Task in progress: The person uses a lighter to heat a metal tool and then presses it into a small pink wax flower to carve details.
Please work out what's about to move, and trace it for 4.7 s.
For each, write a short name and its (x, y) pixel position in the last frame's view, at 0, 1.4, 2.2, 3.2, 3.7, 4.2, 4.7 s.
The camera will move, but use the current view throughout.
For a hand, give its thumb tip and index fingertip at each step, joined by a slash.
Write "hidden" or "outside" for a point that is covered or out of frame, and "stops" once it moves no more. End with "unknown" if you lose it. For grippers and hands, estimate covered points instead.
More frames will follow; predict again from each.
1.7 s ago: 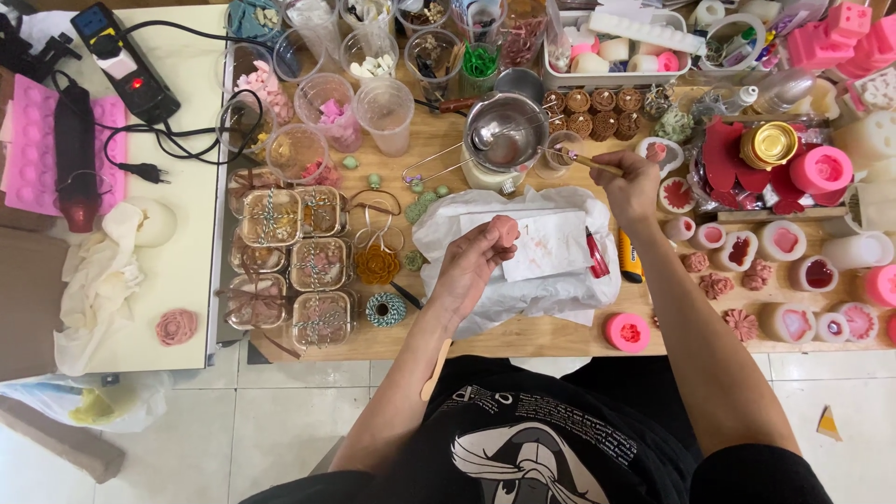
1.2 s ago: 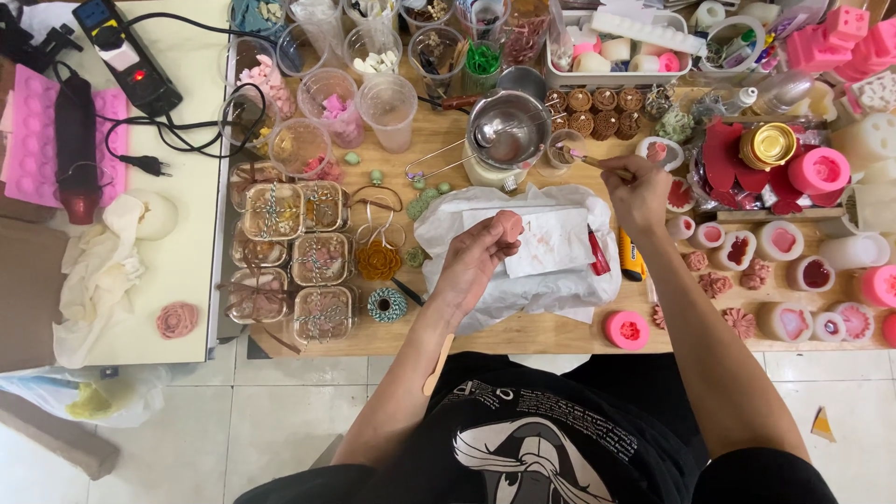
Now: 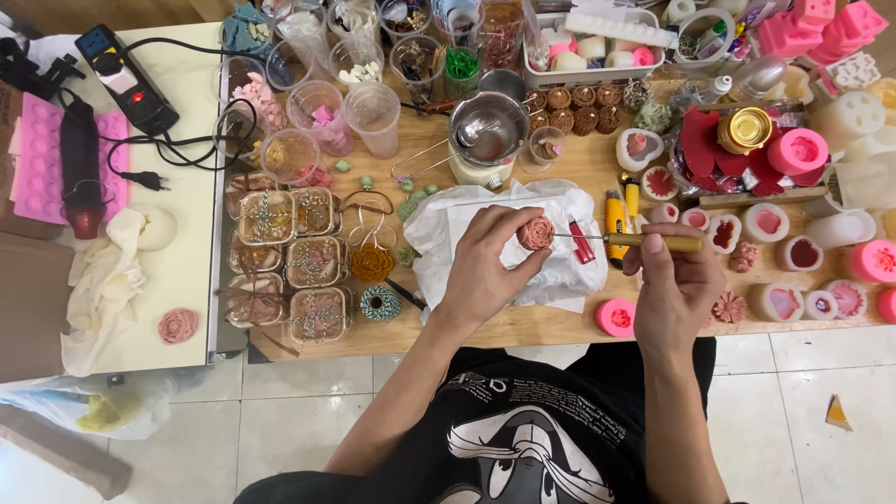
small pink wax rose: (535, 232) (481, 229) (487, 232) (482, 231) (481, 229) (505, 229) (515, 232)
metal awl with wooden handle: (627, 239) (576, 151) (577, 152) (587, 136) (594, 127) (588, 236) (586, 239)
left hand: (546, 252)/(539, 211) (496, 246)/(480, 210) (502, 250)/(487, 212) (497, 249)/(482, 212) (497, 246)/(481, 207) (516, 250)/(505, 210) (527, 253)/(517, 212)
right hand: (654, 237)/(648, 232) (588, 140)/(583, 153) (589, 136)/(586, 156) (582, 115)/(589, 135) (602, 119)/(602, 124) (605, 230)/(601, 227) (595, 236)/(592, 232)

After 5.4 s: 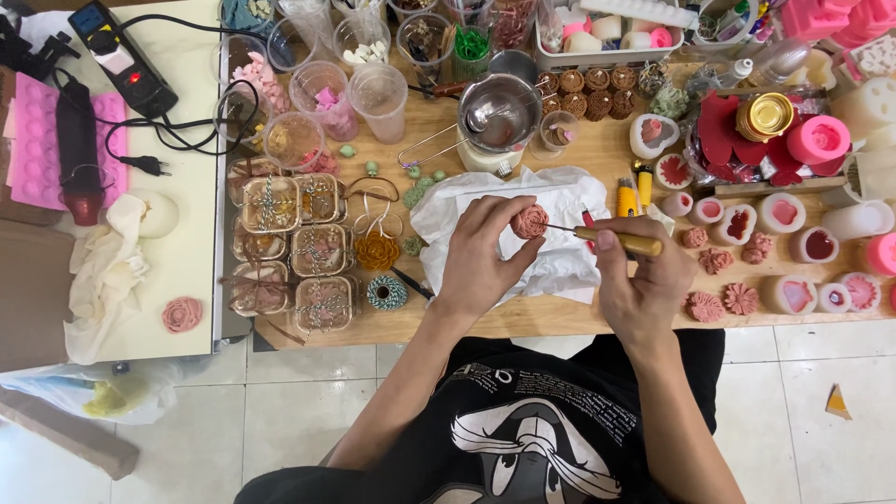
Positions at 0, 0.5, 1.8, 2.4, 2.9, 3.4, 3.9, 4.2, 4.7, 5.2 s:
small pink wax rose: (529, 221) (531, 224) (532, 223) (520, 209) (522, 208) (526, 212) (511, 204) (489, 204) (488, 214) (521, 209)
metal awl with wooden handle: (599, 235) (588, 235) (635, 229) (609, 240) (593, 246) (603, 235) (598, 242) (628, 225) (554, 253) (550, 252)
left hand: (540, 242)/(532, 200) (540, 247)/(537, 204) (542, 244)/(534, 205) (495, 204)/(528, 198) (499, 204)/(531, 197) (500, 207)/(531, 204) (489, 203)/(522, 199) (469, 203)/(497, 199) (473, 212)/(495, 209) (508, 204)/(528, 209)
right hand: (605, 230)/(605, 228) (583, 230)/(590, 226) (661, 223)/(654, 222) (626, 241)/(622, 233) (596, 245)/(596, 239) (612, 232)/(607, 228) (609, 240)/(599, 235) (653, 230)/(645, 227) (571, 258)/(563, 263) (565, 252)/(558, 269)

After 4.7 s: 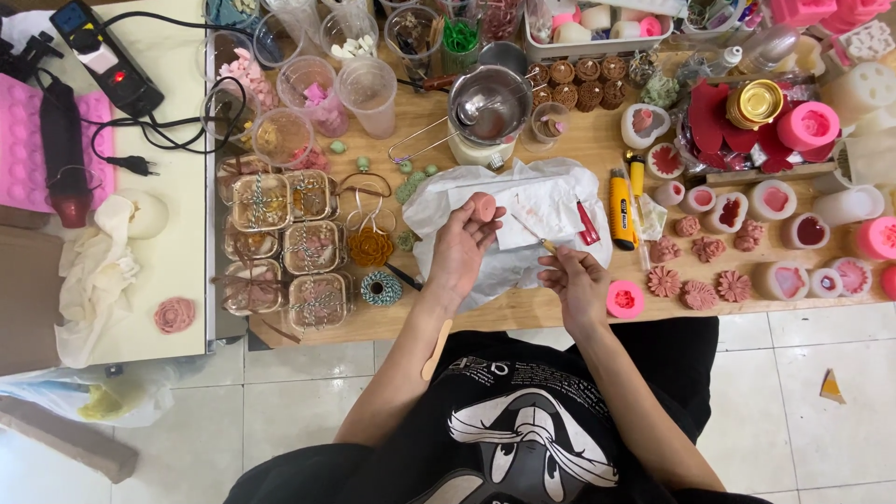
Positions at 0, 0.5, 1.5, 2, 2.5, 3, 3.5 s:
small pink wax rose: (482, 207) (515, 201) (516, 214) hidden hidden hidden (527, 213)
metal awl with wooden handle: (549, 245) (545, 244) (621, 249) (577, 221) (561, 222) (562, 227) (596, 223)
left hand: (467, 205)/(489, 202) (502, 196)/(522, 200) (523, 228)/(516, 200) (547, 227)/(548, 210) (550, 214)/(554, 210) (549, 206)/(550, 207) (528, 105)/(522, 104)
right hand: (566, 249)/(559, 254) (561, 244)/(554, 260) (649, 251)/(624, 269) (609, 222)/(584, 251) (590, 215)/(574, 259) (588, 217)/(576, 261) (616, 221)/(607, 260)

